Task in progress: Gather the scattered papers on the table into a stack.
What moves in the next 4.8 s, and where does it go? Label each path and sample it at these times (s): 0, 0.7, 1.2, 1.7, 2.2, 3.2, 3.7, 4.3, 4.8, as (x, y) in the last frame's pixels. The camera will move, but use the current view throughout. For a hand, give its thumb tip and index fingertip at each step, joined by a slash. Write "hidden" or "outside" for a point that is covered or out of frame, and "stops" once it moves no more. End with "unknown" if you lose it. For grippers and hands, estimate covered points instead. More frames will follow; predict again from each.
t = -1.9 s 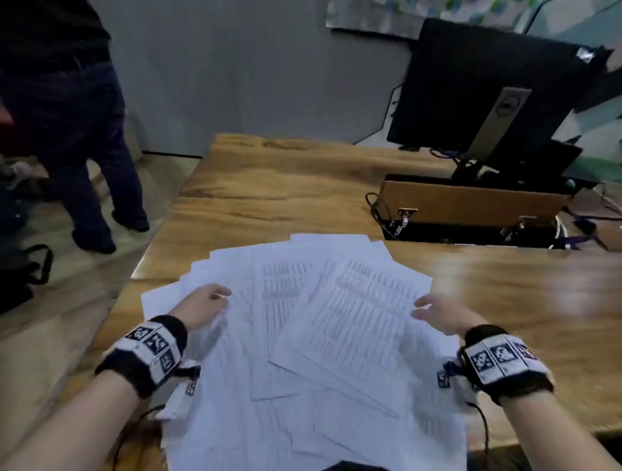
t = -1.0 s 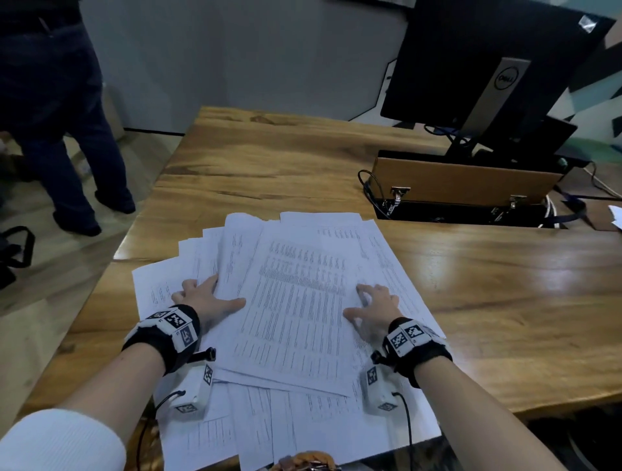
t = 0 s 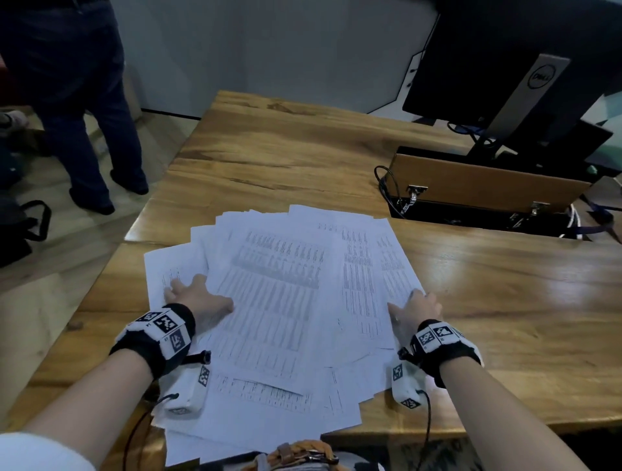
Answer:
stack of white printed papers: (282, 325) (296, 328) (299, 322) (291, 320) (291, 323) (297, 322) (299, 328) (293, 324) (298, 320)
left hand: (227, 307)/(201, 282) (233, 302)/(191, 286) (233, 285)/(226, 292) (241, 273)/(231, 276) (221, 282)/(202, 249) (231, 269)/(224, 271) (236, 296)/(232, 299) (246, 293)/(236, 291) (254, 278)/(239, 284)
right hand: (385, 304)/(410, 300) (377, 293)/(393, 299) (392, 288)/(387, 291) (373, 302)/(370, 301) (367, 296)/(380, 281) (366, 273)/(369, 282) (374, 284)/(379, 290) (337, 263)/(334, 283) (364, 287)/(361, 291)

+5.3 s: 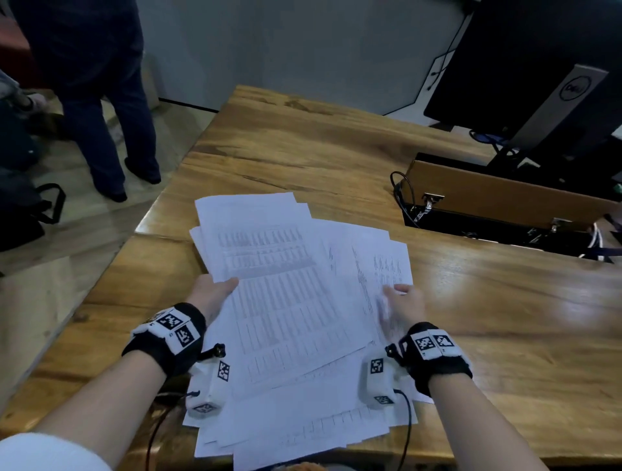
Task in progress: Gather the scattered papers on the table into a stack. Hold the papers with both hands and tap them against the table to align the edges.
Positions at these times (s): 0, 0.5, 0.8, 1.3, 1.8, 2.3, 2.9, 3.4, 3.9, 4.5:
stack of white printed papers: (299, 325) (307, 329) (310, 328) (307, 331) (302, 335) (334, 213) (364, 174) (371, 184) (379, 192) (377, 199)
left hand: (237, 278)/(232, 280) (263, 289)/(244, 268) (275, 282)/(249, 281) (267, 301)/(258, 270) (280, 309)/(253, 298) (287, 205)/(261, 188) (313, 167)/(274, 125) (327, 161)/(310, 128) (372, 76)/(362, 68) (362, 72)/(344, 81)
right hand: (384, 288)/(389, 288) (392, 297)/(388, 295) (359, 292)/(362, 298) (343, 309)/(350, 299) (338, 316)/(339, 308) (383, 237)/(390, 221) (418, 205)/(429, 182) (427, 197)/(431, 177) (450, 164)/(463, 140) (448, 158)/(457, 131)

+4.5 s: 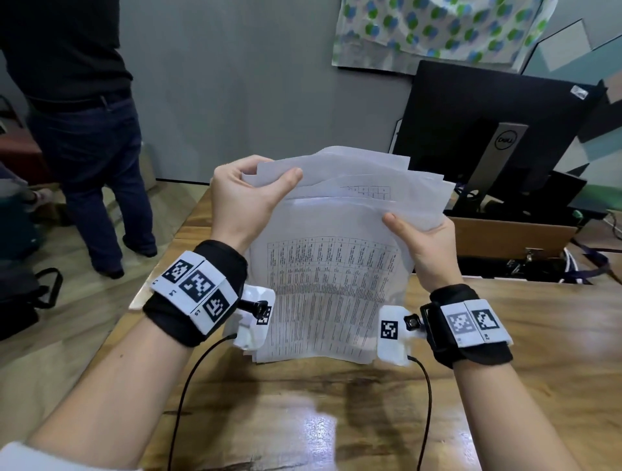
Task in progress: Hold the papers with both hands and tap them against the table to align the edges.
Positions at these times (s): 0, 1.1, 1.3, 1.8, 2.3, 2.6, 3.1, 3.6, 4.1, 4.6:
stack of white printed papers: (332, 257) (325, 270) (322, 272) (321, 271) (320, 276) (316, 265) (304, 269) (299, 249) (283, 256) (271, 218)
left hand: (302, 166)/(288, 174) (269, 189)/(255, 196) (254, 180)/(249, 180) (264, 182)/(266, 189) (281, 243)/(264, 211) (277, 239)/(265, 220) (267, 259)/(251, 233) (262, 240)/(256, 228) (251, 247)/(241, 247) (228, 243)/(231, 242)
right hand: (385, 217)/(390, 196) (401, 184)/(416, 198) (403, 183)/(403, 193) (378, 179)/(379, 183) (414, 192)/(401, 196) (359, 249)/(370, 232) (336, 269)/(348, 252) (340, 252)/(350, 238) (328, 290)/(335, 282) (324, 286)/(331, 280)

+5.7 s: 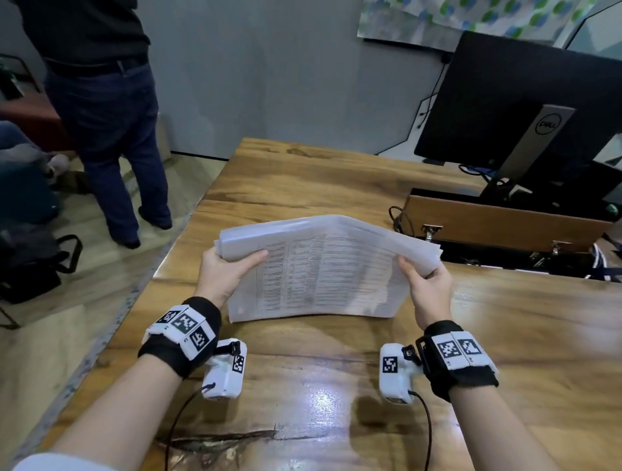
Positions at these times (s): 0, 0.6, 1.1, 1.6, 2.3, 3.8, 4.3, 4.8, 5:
stack of white printed papers: (324, 269) (325, 277) (324, 280) (324, 281) (327, 281) (322, 282) (321, 290) (322, 280) (320, 258)
left hand: (267, 253)/(256, 239) (237, 219)/(243, 222) (250, 222)/(244, 225) (272, 265)/(253, 236) (271, 263)/(255, 247) (262, 268)/(252, 258) (260, 293)/(252, 277) (263, 277)/(257, 264) (265, 241)/(260, 238)
right hand: (397, 258)/(408, 252) (424, 236)/(425, 237) (416, 238)/(427, 238) (412, 234)/(423, 233) (403, 263)/(419, 251) (388, 274)/(397, 260) (381, 295)/(392, 279) (385, 282)/(396, 269) (386, 244)/(436, 204)

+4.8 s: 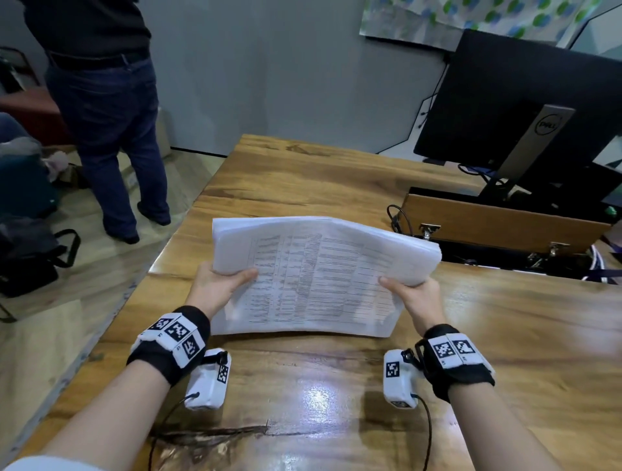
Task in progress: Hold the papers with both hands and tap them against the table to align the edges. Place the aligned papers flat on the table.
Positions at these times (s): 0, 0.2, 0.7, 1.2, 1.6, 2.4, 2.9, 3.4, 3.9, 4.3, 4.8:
stack of white printed papers: (317, 277) (315, 255) (330, 235) (340, 204) (331, 249) (341, 239) (335, 248) (333, 252) (314, 305) (313, 316) (314, 317)
left hand: (257, 272)/(252, 260) (260, 236)/(254, 233) (261, 231)/(250, 225) (303, 192)/(291, 176) (296, 201)/(280, 170) (278, 186)/(285, 171) (308, 253)/(303, 234) (297, 296)/(292, 280) (288, 307)/(265, 313) (271, 332)/(261, 329) (258, 357)/(271, 324)
right hand: (381, 280)/(391, 267) (382, 241)/(433, 202) (358, 229)/(364, 220) (375, 223)/(383, 208) (385, 223)/(395, 207) (407, 205)/(414, 191) (370, 254)/(371, 238) (347, 301)/(355, 287) (342, 328)/(348, 323) (349, 323)/(356, 332) (364, 355)/(360, 346)

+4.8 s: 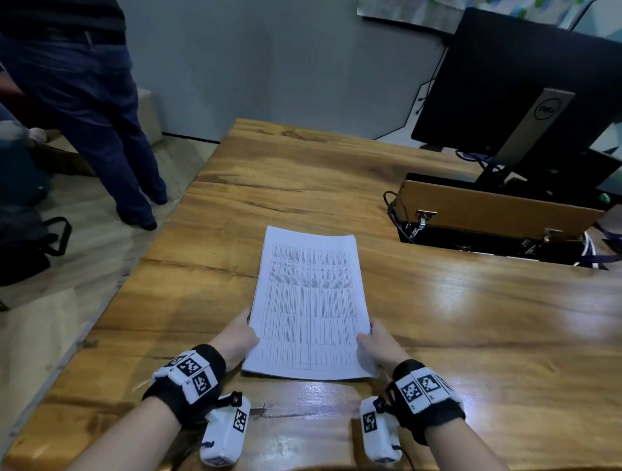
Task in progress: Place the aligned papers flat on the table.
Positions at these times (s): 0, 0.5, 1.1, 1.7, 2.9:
stack of white printed papers: (310, 303) (311, 285) (310, 260) stops
left hand: (254, 342)/(267, 310) (264, 318)/(265, 290) (256, 296)/(269, 289) (248, 298)/(250, 296) (243, 303)/(248, 297)
right hand: (359, 339)/(356, 331) (360, 306)/(359, 308) (352, 304)/(346, 296) (360, 304)/(355, 307) (367, 315)/(360, 312)

